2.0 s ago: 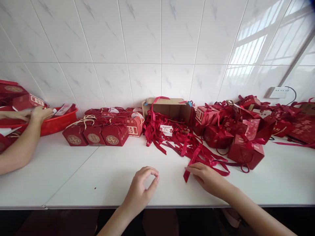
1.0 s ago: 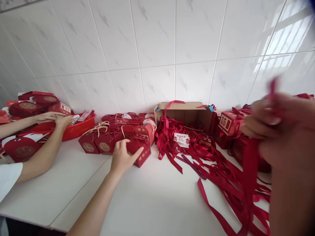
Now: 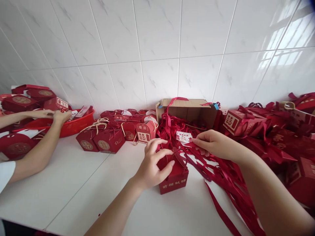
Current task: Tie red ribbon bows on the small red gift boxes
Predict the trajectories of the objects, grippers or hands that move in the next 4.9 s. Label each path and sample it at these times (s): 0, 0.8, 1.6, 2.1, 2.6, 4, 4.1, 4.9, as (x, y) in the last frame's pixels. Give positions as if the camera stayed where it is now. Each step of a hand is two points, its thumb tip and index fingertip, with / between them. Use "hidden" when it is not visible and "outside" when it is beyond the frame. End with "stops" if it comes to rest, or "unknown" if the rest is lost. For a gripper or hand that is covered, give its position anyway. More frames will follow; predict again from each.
red gift box with red cord handles: (173, 173) (174, 177) (175, 179) (175, 180) (176, 181) (178, 186) (178, 185) (179, 188)
red satin ribbon: (207, 157) (208, 179) (205, 182) (201, 150) (242, 184) (202, 188) (201, 186) (196, 177)
left hand: (173, 163)/(174, 160) (170, 158)/(175, 159) (170, 154)/(171, 161) (170, 159)/(170, 152) (170, 171)/(172, 154) (160, 160)/(165, 154) (158, 158)/(162, 150) (166, 165)/(161, 179)
right hand: (191, 141)/(204, 150) (179, 155)/(189, 164) (177, 148)/(179, 154) (225, 116)/(220, 125) (268, 111)/(255, 117) (168, 160)/(173, 169) (170, 155)/(172, 161) (203, 186)/(206, 187)

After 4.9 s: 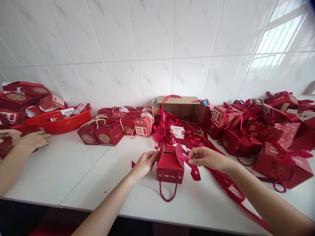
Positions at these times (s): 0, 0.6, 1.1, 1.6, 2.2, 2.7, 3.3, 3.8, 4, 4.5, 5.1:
red gift box with red cord handles: (170, 166) (171, 166) (171, 166) (171, 166) (171, 168) (175, 176) (174, 185) stops
red satin ribbon: (184, 157) (171, 153) (171, 148) (181, 144) (182, 142) (186, 144) (191, 149) (193, 149) (194, 149) (178, 136) (169, 134)
left hand: (160, 150)/(156, 163) (154, 171)/(160, 166) (134, 129)/(137, 127) (155, 110)/(155, 105) (157, 109)/(158, 107) (157, 104)/(157, 102) (159, 114)/(163, 114) (159, 111)/(163, 109) (161, 111)/(165, 114) (180, 131)/(171, 117) (165, 125)/(162, 110)
right hand: (188, 163)/(191, 164) (188, 170)/(184, 163) (201, 130)/(198, 129) (187, 108)/(183, 114) (189, 103)/(183, 113) (194, 105)/(187, 108) (202, 110)/(196, 108) (202, 109)/(198, 109) (202, 107)/(196, 111) (184, 131)/(175, 130) (190, 136)/(177, 132)

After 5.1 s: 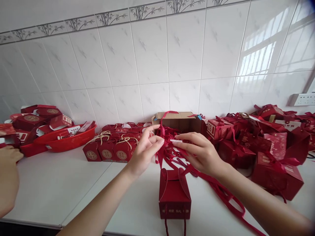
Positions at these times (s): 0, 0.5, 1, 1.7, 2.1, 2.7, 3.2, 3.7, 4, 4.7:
red satin ribbon: (166, 147) (174, 178) (174, 179) (172, 180) (172, 183) (174, 183) (174, 186) (174, 186) (175, 185) (177, 175)
left hand: (163, 140)/(160, 127) (128, 173)/(126, 162) (152, 181)/(154, 173) (168, 186)/(171, 182) (168, 186)/(170, 185) (165, 175)/(160, 180) (164, 180)/(155, 190) (161, 182)/(152, 191) (161, 181)/(152, 187) (166, 173)/(163, 166)
right hand: (183, 148)/(172, 145) (229, 176)/(229, 181) (203, 181)/(199, 167) (180, 184)/(173, 178) (179, 185)/(175, 185) (180, 178)/(191, 190) (184, 185)/(194, 193) (187, 182)/(197, 188) (193, 181)/(206, 195) (186, 177)/(183, 177)

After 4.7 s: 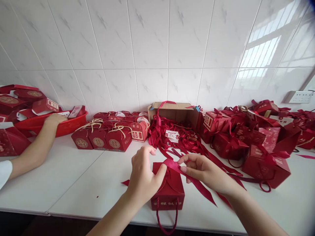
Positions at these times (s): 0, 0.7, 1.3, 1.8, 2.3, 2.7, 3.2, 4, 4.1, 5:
red gift box with red cord handles: (168, 188) (168, 188) (168, 188) (168, 188) (168, 188) (168, 188) (162, 187) (169, 194) (168, 195) (172, 188)
red satin ribbon: (171, 165) (170, 169) (162, 165) (164, 165) (161, 170) (162, 169) (165, 166) (173, 176) (173, 177) (170, 179)
left hand: (160, 163)/(156, 156) (158, 169)/(152, 174) (169, 151)/(169, 163) (159, 167)/(158, 170) (157, 172)/(159, 172) (158, 170)/(160, 172) (162, 173)/(163, 172) (165, 174)/(167, 177) (166, 174)/(168, 176) (157, 170)/(165, 166)
right hand: (181, 168)/(177, 167) (167, 169)/(166, 178) (163, 175)/(163, 184) (164, 168)/(168, 180) (164, 176)/(160, 170) (166, 172)/(164, 177) (164, 167)/(163, 178) (174, 180)/(175, 170) (175, 167)/(173, 155) (180, 176)/(164, 180)

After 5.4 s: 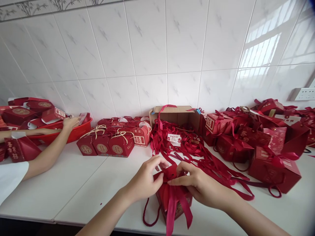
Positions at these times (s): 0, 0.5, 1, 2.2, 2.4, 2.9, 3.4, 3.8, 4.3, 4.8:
red gift box with red cord handles: (174, 195) (172, 198) (172, 199) (169, 201) (169, 200) (171, 200) stops
red satin ribbon: (172, 182) (170, 183) (168, 186) (165, 188) (164, 187) (170, 183) (170, 187) stops
left hand: (161, 173)/(169, 170) (161, 170)/(166, 172) (161, 173)/(166, 173) (158, 177)/(164, 178) (162, 185)/(162, 179) (172, 177)/(158, 182) (173, 180)/(167, 185) (174, 185)/(170, 181) (175, 185)/(169, 180) (173, 180)/(170, 182)
right hand: (184, 182)/(166, 184) (181, 184)/(164, 190) (181, 187)/(164, 188) (179, 189)/(162, 196) (179, 188)/(163, 197) (177, 178)/(180, 178) (178, 172)/(188, 173) (183, 165)/(186, 169) (178, 172)/(186, 180) (180, 172)/(189, 180)

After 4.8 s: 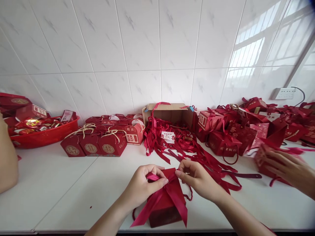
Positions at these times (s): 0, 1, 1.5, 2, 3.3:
red gift box with red cord handles: (166, 200) (166, 204) (225, 177) (275, 161) (275, 161)
red satin ribbon: (166, 184) (168, 188) (230, 159) (278, 149) (278, 149)
red gift box with gold cord handles: (113, 144) (113, 144) (113, 144) (113, 144) (156, 183)
left hand: (167, 178)/(165, 180) (168, 185)/(163, 187) (154, 179)/(152, 168) (131, 164)/(125, 153) (152, 194)/(140, 162)
right hand: (174, 170)/(183, 177) (183, 180)/(180, 179) (229, 184)/(238, 161) (248, 165)/(277, 151) (197, 198)/(192, 214)

